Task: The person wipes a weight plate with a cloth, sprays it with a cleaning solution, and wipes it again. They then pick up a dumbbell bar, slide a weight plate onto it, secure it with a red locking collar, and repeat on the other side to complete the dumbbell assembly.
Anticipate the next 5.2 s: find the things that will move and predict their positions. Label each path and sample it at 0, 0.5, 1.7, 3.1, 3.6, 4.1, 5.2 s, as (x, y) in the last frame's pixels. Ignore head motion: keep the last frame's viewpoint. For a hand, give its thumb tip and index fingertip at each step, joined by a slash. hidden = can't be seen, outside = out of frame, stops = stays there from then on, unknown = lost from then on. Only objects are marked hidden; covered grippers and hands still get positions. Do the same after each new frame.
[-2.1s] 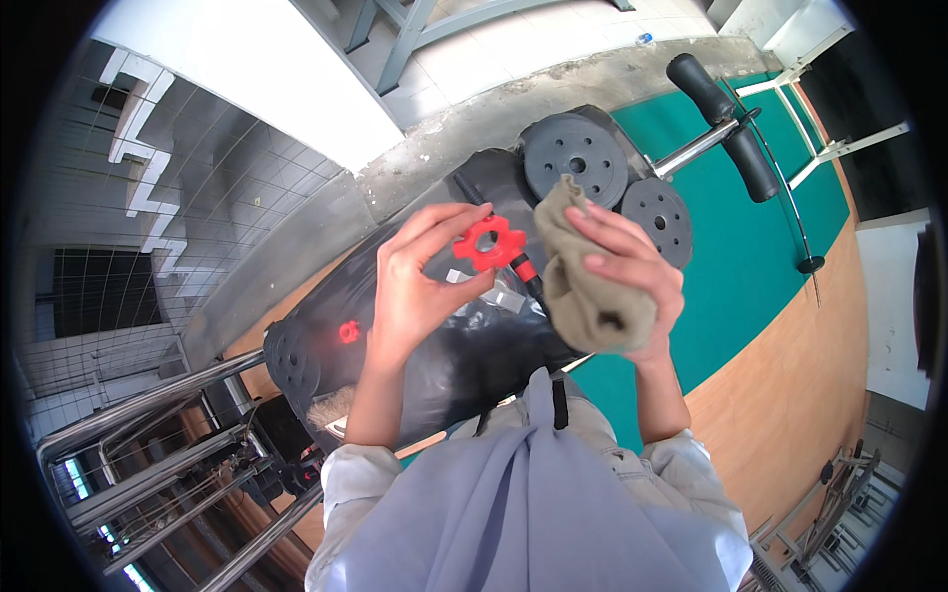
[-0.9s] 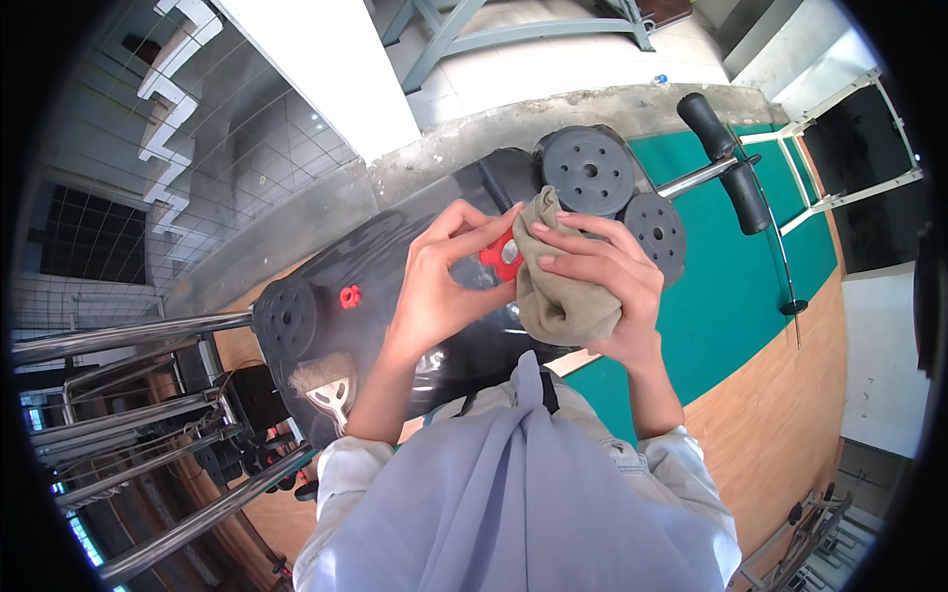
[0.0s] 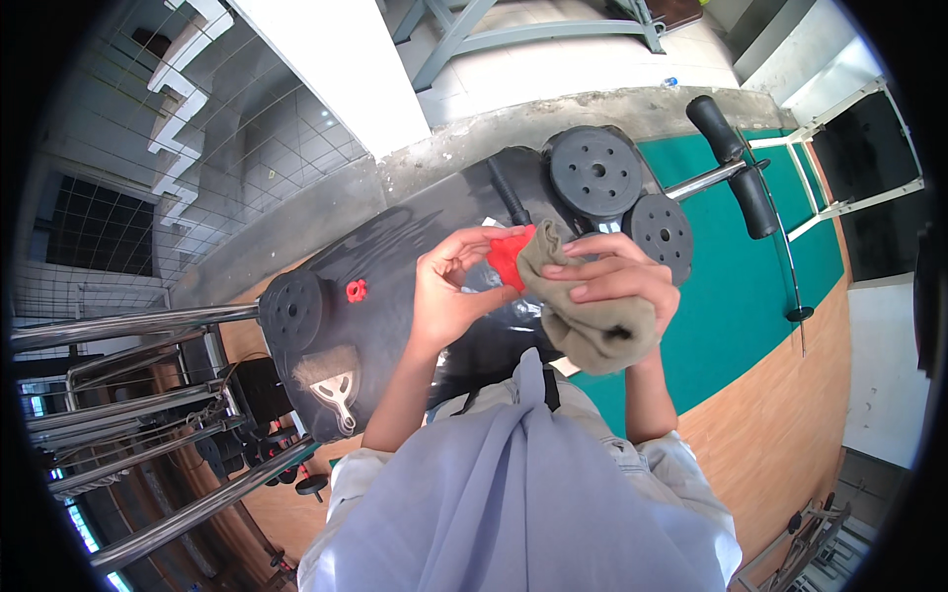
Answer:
red star-shaped locking collar: (510, 258) (501, 268) (338, 254) (346, 274) stops
olive cleaning cloth: (590, 303) (582, 285) (452, 287) (610, 253) (638, 262) (599, 243) (398, 376)
black and red dumbbell bar: (508, 197) (508, 197) hidden (534, 247) (497, 117) (313, 245) (394, 419)
left hand: (517, 289)/(503, 227) (499, 295)/(516, 245) (349, 265)/(335, 245) (525, 209)/(513, 213) (472, 70)/(468, 62) (288, 171)/(317, 154) (377, 371)/(394, 336)
right hand: (547, 332)/(555, 283) (544, 316)/(558, 280) (451, 278)/(443, 258) (630, 247)/(617, 209) (659, 251)/(652, 223) (639, 229)/(597, 178) (411, 371)/(379, 372)

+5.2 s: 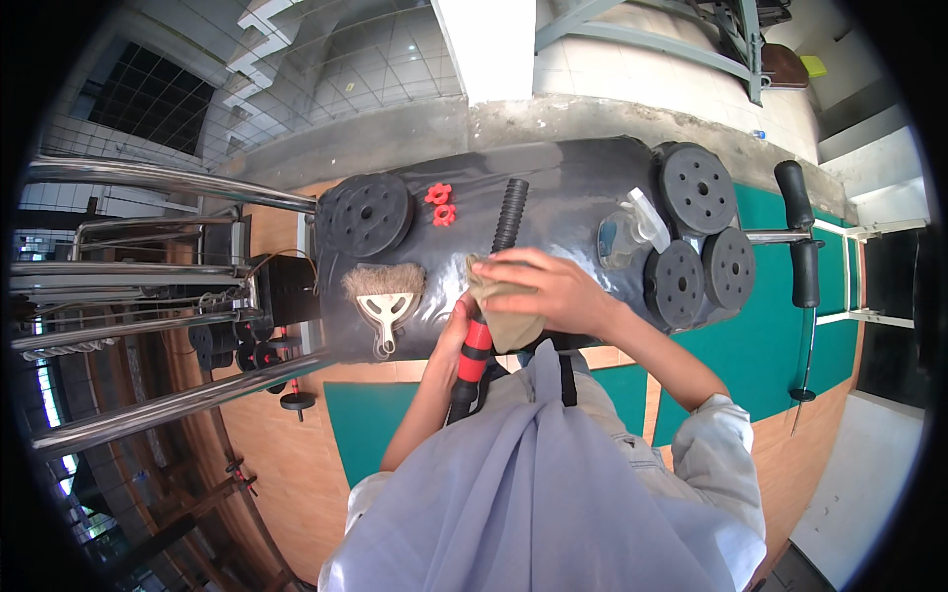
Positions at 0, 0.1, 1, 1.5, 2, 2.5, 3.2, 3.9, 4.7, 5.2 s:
olive cleaning cloth: (507, 306) (525, 240) (553, 186) (561, 181) (561, 195) (517, 300) (511, 323) (525, 277) (510, 305) (505, 267)
black and red dumbbell bar: (474, 352) (475, 355) (486, 324) (487, 334) (491, 333) (500, 295) (503, 297) (496, 289) (493, 275) (475, 183)
left hand: (472, 297)/(486, 269) (493, 334)/(504, 276) (484, 271)/(516, 269) (490, 284)/(519, 281) (495, 282)/(521, 278) (474, 278)/(502, 266) (480, 282)/(505, 267) (480, 285)/(495, 269) (453, 272)/(499, 264) (473, 215)/(471, 188)
right hand: (517, 306)/(491, 296) (531, 255)/(511, 231) (553, 208)/(541, 176) (552, 214)/(547, 177) (556, 223)/(553, 184) (511, 323)/(499, 297) (513, 340)/(496, 323) (523, 303)/(510, 277) (513, 316)/(493, 301) (494, 293)/(485, 270)

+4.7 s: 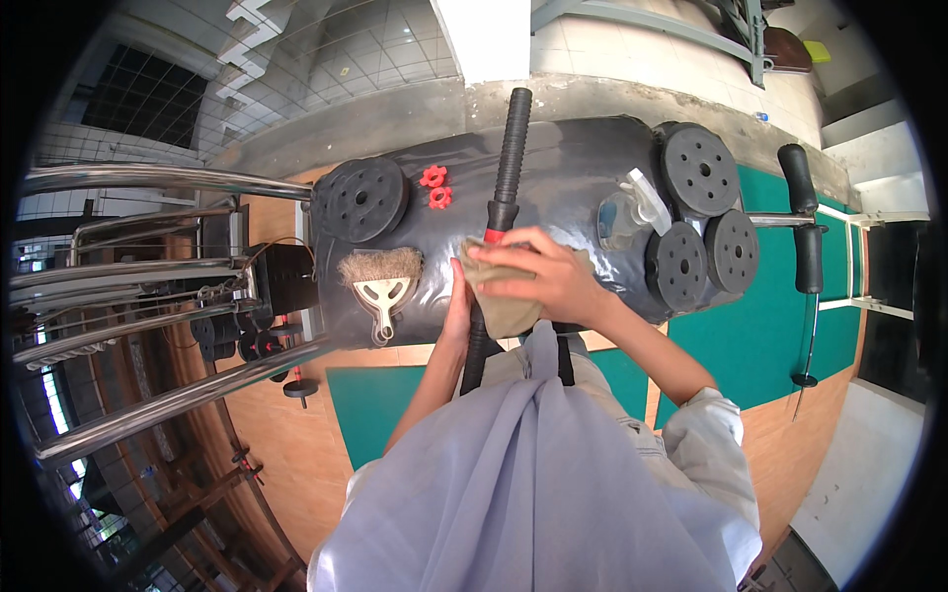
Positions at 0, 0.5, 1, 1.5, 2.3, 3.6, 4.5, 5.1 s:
olive cleaning cloth: (507, 290) (500, 251) (502, 281) (495, 301) (509, 265) (647, 242) (645, 232) (645, 232)
black and red dumbbell bar: (490, 259) (469, 165) (458, 146) (453, 129) (454, 143) (428, 207) (487, 210) (449, 215)
black round weight plate: (361, 197) (361, 197) (361, 197) (361, 197) (361, 197) (361, 197) (366, 197) (382, 194)
left hand: (449, 257)/(496, 247) (467, 198)/(465, 170) (442, 173)/(476, 149) (428, 161)/(461, 142) (429, 164)/(471, 134) (431, 223)/(432, 209) (365, 205)/(321, 220) (372, 215)/(344, 215)
right hand: (510, 301)/(489, 287) (490, 278)/(479, 255) (497, 299)/(481, 279) (489, 322)/(471, 306) (485, 286)/(489, 259) (656, 226)/(663, 212) (511, 265)/(522, 260) (493, 243)/(511, 234)

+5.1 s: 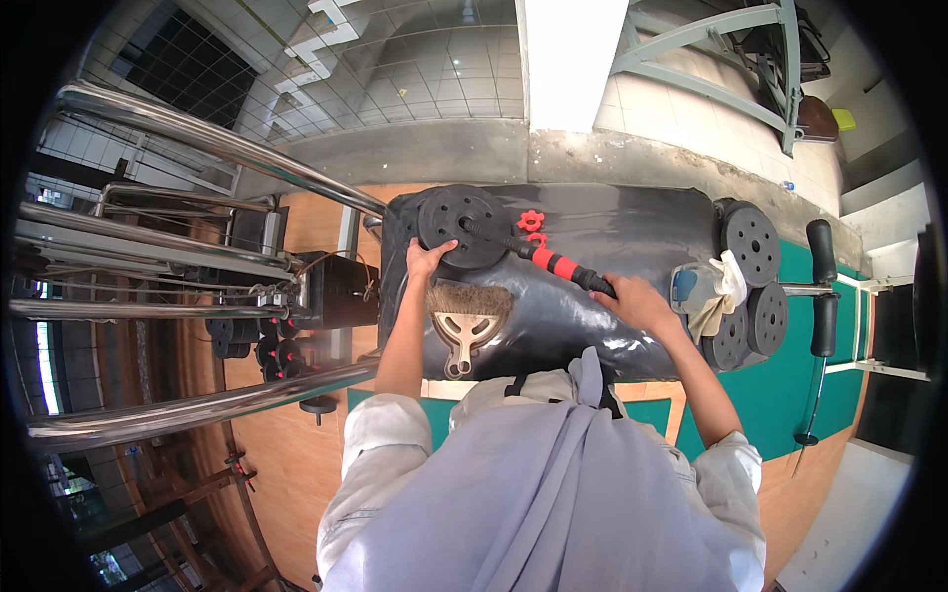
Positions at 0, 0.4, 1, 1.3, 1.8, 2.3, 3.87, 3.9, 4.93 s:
red star-shaped locking collar: (530, 221) (530, 221) (530, 221) (530, 221) (530, 221) (530, 221) (590, 228) (588, 228) (575, 238)
black and red dumbbell bar: (552, 262) (567, 269) (605, 307) (625, 304) (569, 289) (475, 338) (526, 311) stops
black round weight plate: (465, 226) (473, 231) (617, 254) (636, 254) (580, 241) (481, 310) (532, 301) (532, 301) (536, 295)
left hand: (452, 246)/(418, 240) (469, 253)/(441, 247) (576, 277)/(561, 252) (635, 301)/(624, 287) (587, 275)/(583, 281) (485, 341)/(480, 333) (529, 331)/(523, 316) (530, 332)/(523, 316) (538, 322)/(527, 303)
right hand: (594, 295)/(606, 288) (609, 303)/(621, 304) (598, 366)/(606, 368) (598, 359)/(606, 358) (605, 332)/(608, 314) (539, 228)/(529, 203) (602, 189)/(583, 168) (601, 190)/(586, 171) (613, 188)/(595, 173)

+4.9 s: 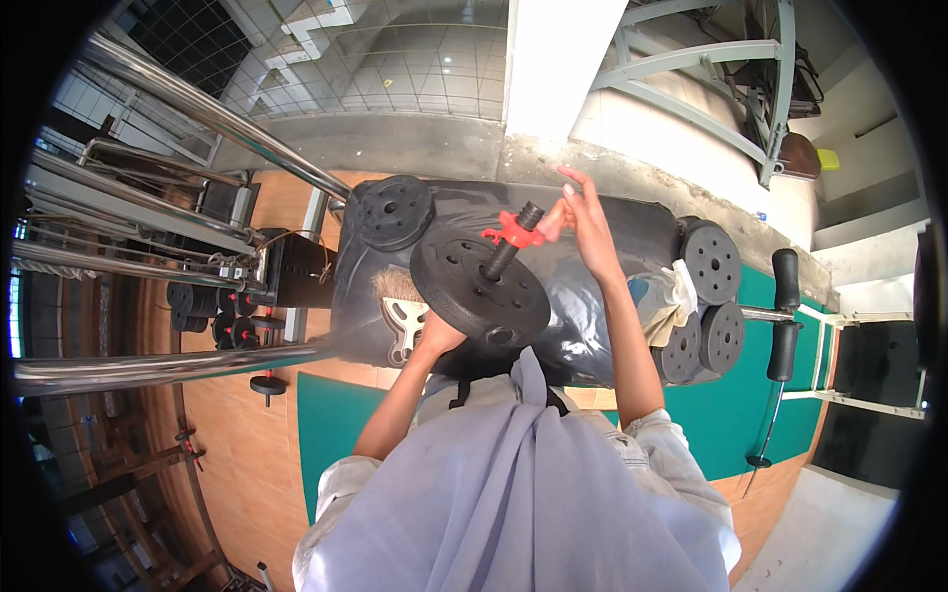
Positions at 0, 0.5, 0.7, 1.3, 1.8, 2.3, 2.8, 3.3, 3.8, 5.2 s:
red star-shaped locking collar: (520, 229) (496, 233) (493, 241) (490, 256) (484, 264) (490, 286) (500, 281) (479, 244) (434, 290) hidden
black and red dumbbell bar: (474, 296) (465, 293) (463, 295) (467, 298) (463, 301) (461, 309) (465, 308) (490, 267) (482, 286) (337, 313)
black round weight plate: (481, 286) (471, 277) (471, 279) (474, 282) (470, 286) (473, 301) (479, 296) (497, 262) (460, 286) (294, 335)
left hand: (482, 314)/(474, 295) (476, 309)/(467, 287) (477, 306)/(469, 285) (476, 313)/(472, 291) (476, 310)/(469, 288) (471, 325)/(466, 306) (475, 319)/(471, 295) (519, 295)/(514, 262) (430, 318)/(411, 268) (263, 340)/(277, 315)
right hand: (566, 186)/(552, 172) (549, 198)/(541, 174) (538, 200)/(533, 181) (520, 225)/(530, 196) (491, 284)/(496, 214) (476, 286)/(487, 277) (491, 286)/(500, 261) (545, 263)/(538, 257) (476, 288)/(487, 255) (392, 225)/(402, 191)

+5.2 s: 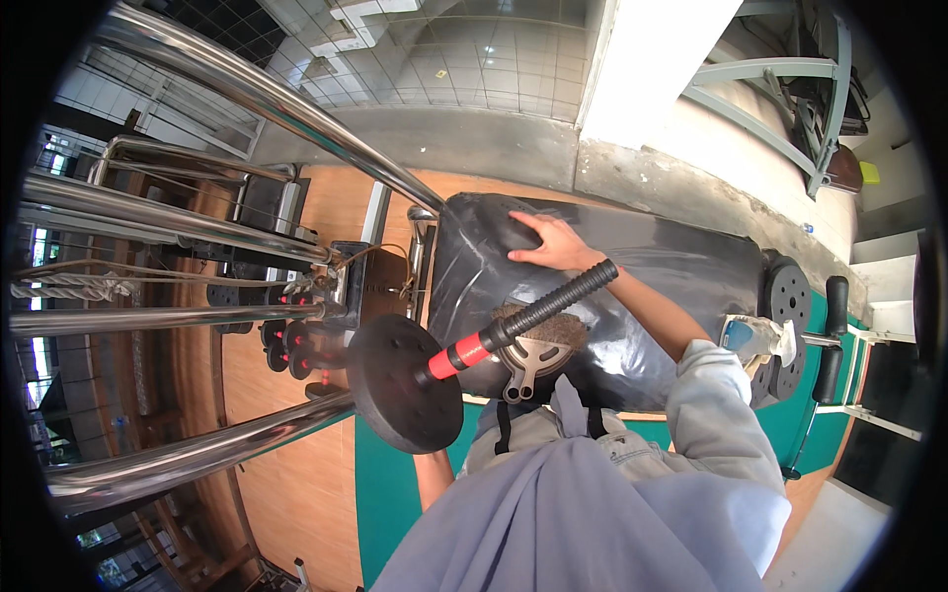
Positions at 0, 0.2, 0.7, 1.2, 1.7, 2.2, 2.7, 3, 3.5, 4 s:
red star-shaped locking collar: (618, 277) (618, 277) (618, 277) (618, 277) (618, 277) (618, 277) (674, 250) (701, 307) stops
black and red dumbbell bar: (456, 357) (462, 354) (552, 348) (595, 369) (610, 366) (606, 367) stops
black round weight plate: (404, 382) (408, 381) (488, 371) (537, 385) (565, 390) stops
black round weight plate: (504, 226) (595, 231) (734, 323) (742, 364) (688, 353) (652, 341) stops
left hand: (365, 389)/(381, 360) (368, 389)/(384, 357) (432, 374)/(461, 334) (486, 393)/(507, 361) (530, 397)/(533, 410) (538, 399)/(542, 411) (534, 404)/(545, 388) (530, 406)/(546, 375) (539, 400)/(549, 371) (532, 408)/(550, 376)
right hand: (515, 258)/(518, 214) (612, 236)/(610, 219) (743, 336)/(744, 321) (727, 373)/(735, 343) (672, 375)/(682, 335) (659, 279)/(664, 244) (667, 248)/(670, 231) (692, 305)/(694, 295) (701, 303)/(691, 293) (707, 305)/(692, 293)

